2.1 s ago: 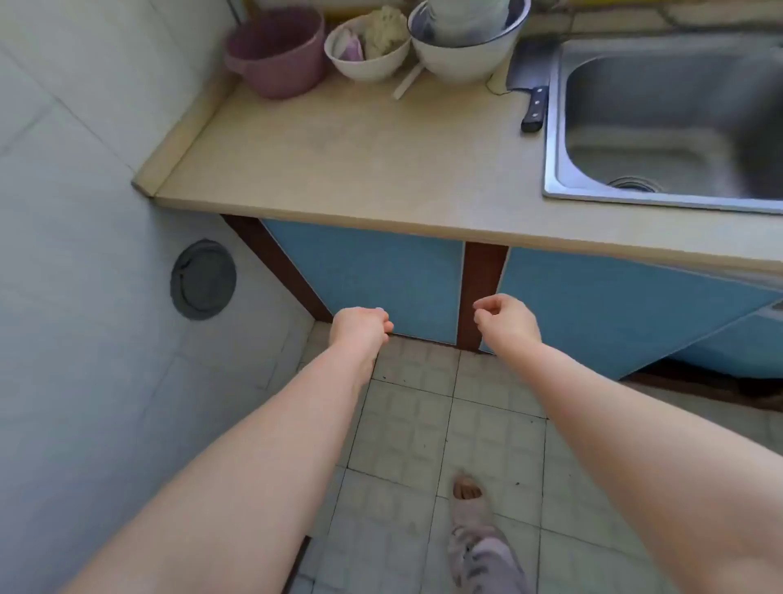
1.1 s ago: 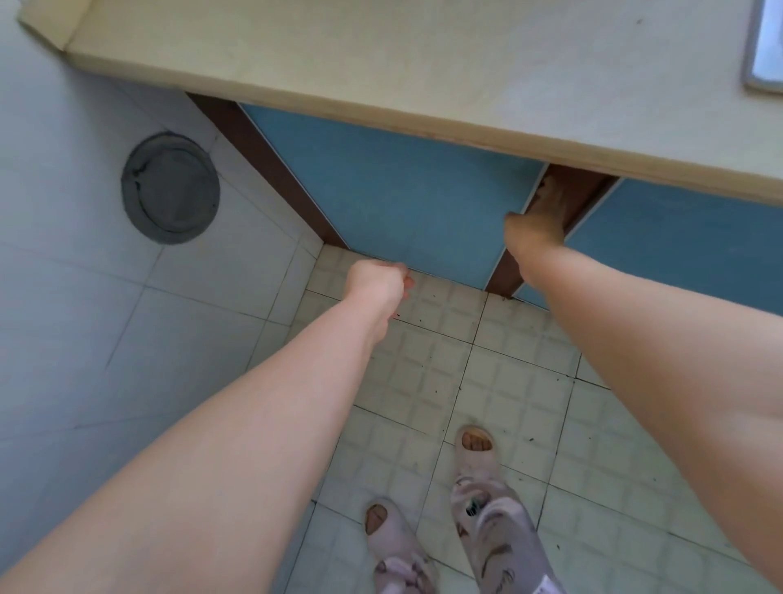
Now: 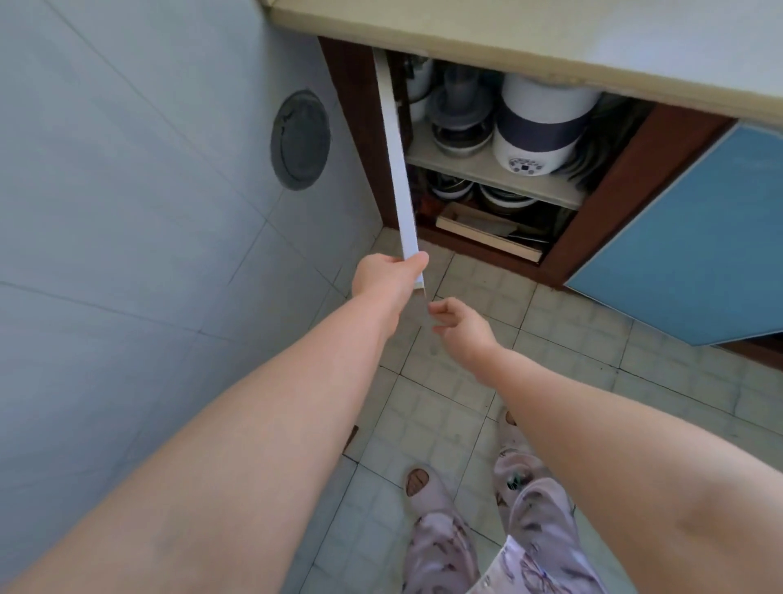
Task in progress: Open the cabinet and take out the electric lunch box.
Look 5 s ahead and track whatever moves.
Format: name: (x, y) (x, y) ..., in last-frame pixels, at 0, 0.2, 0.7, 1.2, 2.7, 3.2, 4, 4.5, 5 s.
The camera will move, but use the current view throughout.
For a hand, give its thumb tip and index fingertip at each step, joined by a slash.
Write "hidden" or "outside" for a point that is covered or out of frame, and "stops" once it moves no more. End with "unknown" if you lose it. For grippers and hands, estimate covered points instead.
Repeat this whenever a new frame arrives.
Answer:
blue cabinet door: (401, 184) (376, 201) (330, 206) (329, 203) (341, 158) stops
grey power cord: (590, 159) (590, 159) (590, 159) (590, 159) (590, 159) (590, 159) (587, 164) (554, 190) (519, 195)
left hand: (423, 254)/(415, 267) (351, 264)/(337, 281) (241, 235)/(248, 266) (258, 254)/(254, 260) (478, 188)/(478, 196) (513, 188)/(516, 202) (577, 179)/(570, 172) (539, 198)/(530, 193) (483, 200)/(484, 203)
right hand: (452, 331)/(427, 310) (410, 329)/(384, 305) (440, 323)/(428, 309) (475, 322)/(461, 306) (578, 238)/(560, 225) (571, 239)/(563, 222) (595, 248)/(587, 228) (575, 243)/(571, 231) (535, 215)/(519, 222)

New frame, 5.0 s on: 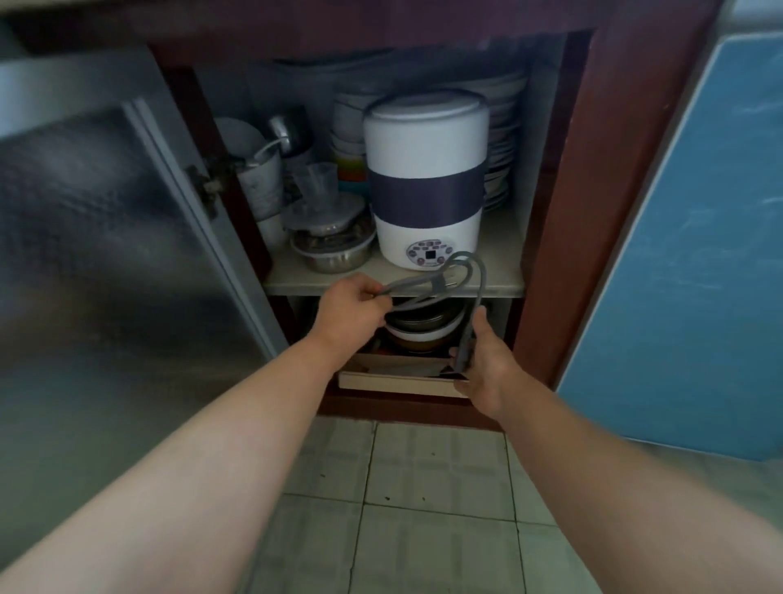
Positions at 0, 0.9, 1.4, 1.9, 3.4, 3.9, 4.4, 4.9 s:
white and purple electric lunch box: (427, 181) (427, 181) (427, 181) (427, 181) (429, 216) outside hidden hidden
grey power cord: (438, 285) (477, 278) (490, 231) (483, 234) (526, 292) (655, 216) hidden hidden
left hand: (386, 298)/(387, 297) (377, 276)/(379, 280) (374, 215)/(377, 228) (369, 187)/(382, 209) (323, 212)/(383, 226) outside/(261, 125) unknown
right hand: (474, 304)/(452, 330) (453, 251)/(462, 259) (473, 193)/(475, 216) (473, 196)/(463, 206) (509, 238)/(497, 234) (608, 99)/(575, 62) unknown

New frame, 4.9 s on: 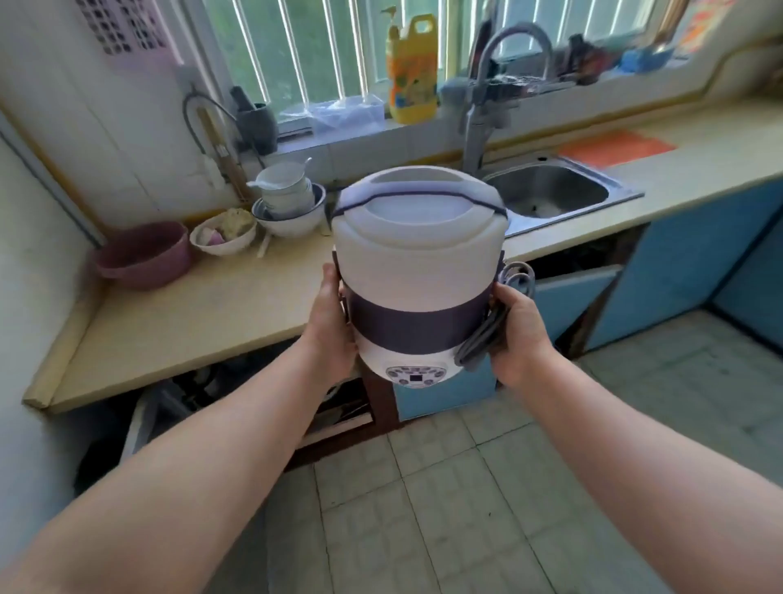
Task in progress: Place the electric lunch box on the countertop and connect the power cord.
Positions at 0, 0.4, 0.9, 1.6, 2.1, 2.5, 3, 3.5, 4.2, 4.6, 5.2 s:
white and purple electric lunch box: (418, 277) (638, 213) outside outside outside outside outside outside outside stops
grey power cord: (495, 318) (720, 258) outside outside outside outside outside outside outside outside outside
left hand: (334, 261)/(378, 271) (565, 184)/(571, 215) (723, 129)/(729, 169) outside outside outside outside outside outside outside outside
right hand: (488, 281)/(473, 286) (718, 222)/(710, 224) outside outside outside outside outside outside outside outside outside

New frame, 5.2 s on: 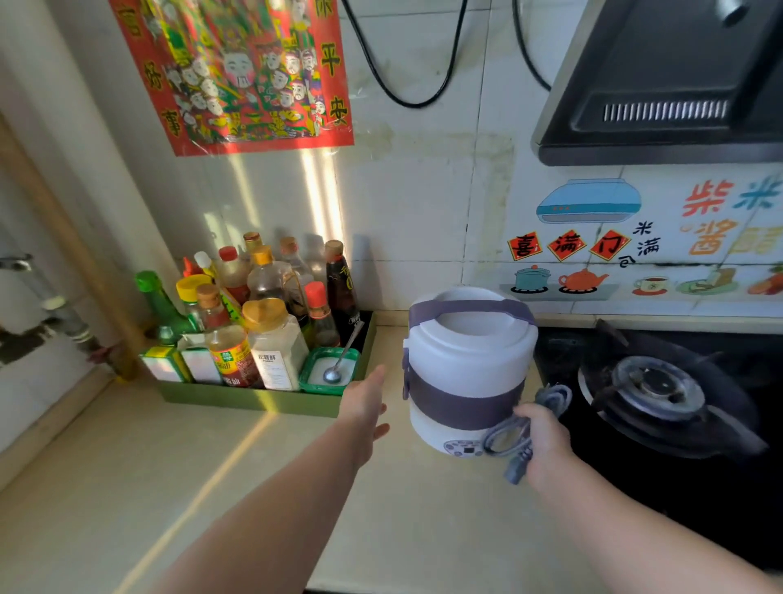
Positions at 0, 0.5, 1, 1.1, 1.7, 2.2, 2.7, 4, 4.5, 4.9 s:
grey power cord: (524, 429) (471, 483) (387, 483) (383, 478) (352, 466) (348, 464) (322, 529) (298, 494) (297, 480) (294, 492)
left hand: (381, 365)/(378, 380) (337, 424)/(338, 424) (346, 483)/(340, 478) (351, 491)/(342, 483) (313, 467)/(313, 465) (276, 444)/(277, 427) (204, 459)/(215, 446) (269, 501)/(266, 495) (271, 486)/(262, 478) (271, 489)/(266, 479)
right hand: (511, 412)/(515, 418) (455, 463)/(465, 473) (374, 467)/(372, 467) (371, 460)/(362, 459) (389, 468)/(370, 488) (432, 465)/(416, 474) (425, 476)/(420, 481) (394, 472)/(370, 443) (404, 510)/(383, 490) (361, 462)/(341, 482)

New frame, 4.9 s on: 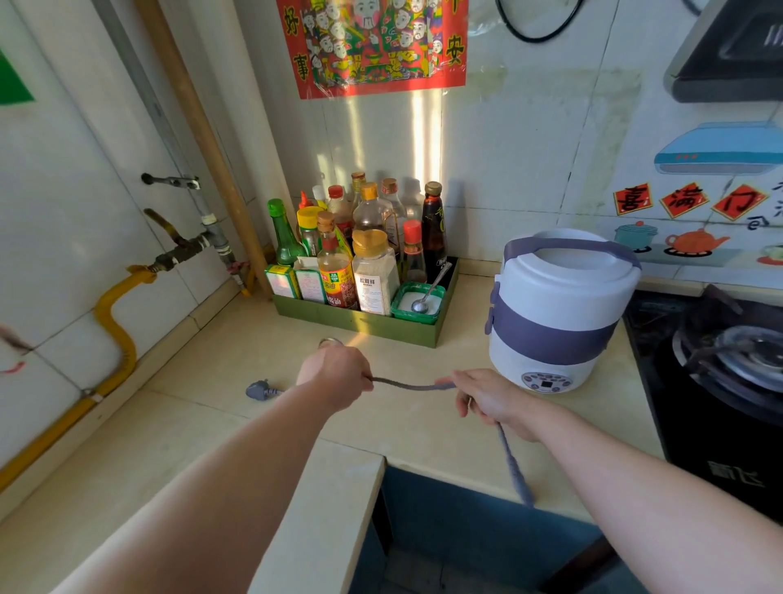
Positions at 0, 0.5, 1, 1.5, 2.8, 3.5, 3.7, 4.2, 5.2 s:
grey power cord: (391, 383) (403, 390) (426, 397) (419, 392) (404, 392) (400, 401) (391, 402) (376, 399) (379, 398)
left hand: (373, 378)/(368, 372) (393, 377)/(389, 373) (426, 399)/(419, 392) (406, 394)/(391, 411) (365, 397)/(348, 417) (346, 412)/(343, 443) (338, 402)/(332, 429) (315, 395)/(322, 417) (328, 397)/(330, 395)
right hand: (452, 368)/(431, 383) (466, 405)/(460, 417) (437, 399)/(431, 408) (447, 389)/(443, 403) (458, 373)/(455, 389) (466, 369)/(465, 384) (455, 378)/(457, 394) (444, 379)/(439, 396) (507, 435)/(496, 437)

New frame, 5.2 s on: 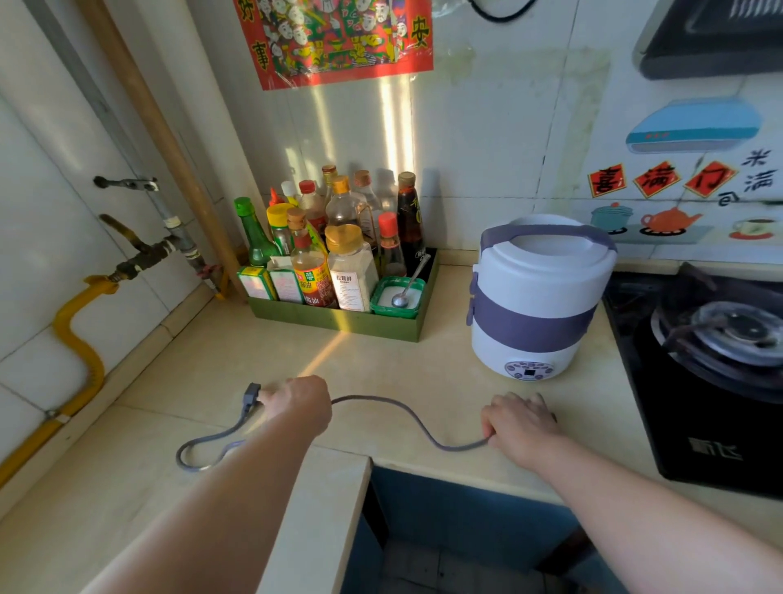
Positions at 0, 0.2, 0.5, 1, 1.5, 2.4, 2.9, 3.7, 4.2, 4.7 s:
grey power cord: (361, 398) (327, 396) (336, 398) (267, 461) (304, 407) (313, 397) (451, 278) (262, 367) (339, 369) (347, 373)
left hand: (308, 401)/(311, 398) (401, 410)/(410, 367) (432, 414)/(420, 410) (423, 390)/(410, 399) (433, 391)/(426, 392) (445, 323)/(448, 328) (449, 289)/(454, 292) (471, 289)/(483, 297) (460, 324)/(468, 329) (476, 349)/(488, 351)
right hand: (492, 426)/(481, 429) (479, 410)/(475, 411) (476, 394)/(471, 394) (464, 400)/(459, 398) (465, 404)/(457, 375) (588, 349)/(582, 346) (591, 317)/(570, 334) (600, 310)/(583, 314) (605, 272)/(577, 284) (610, 314)/(593, 320)

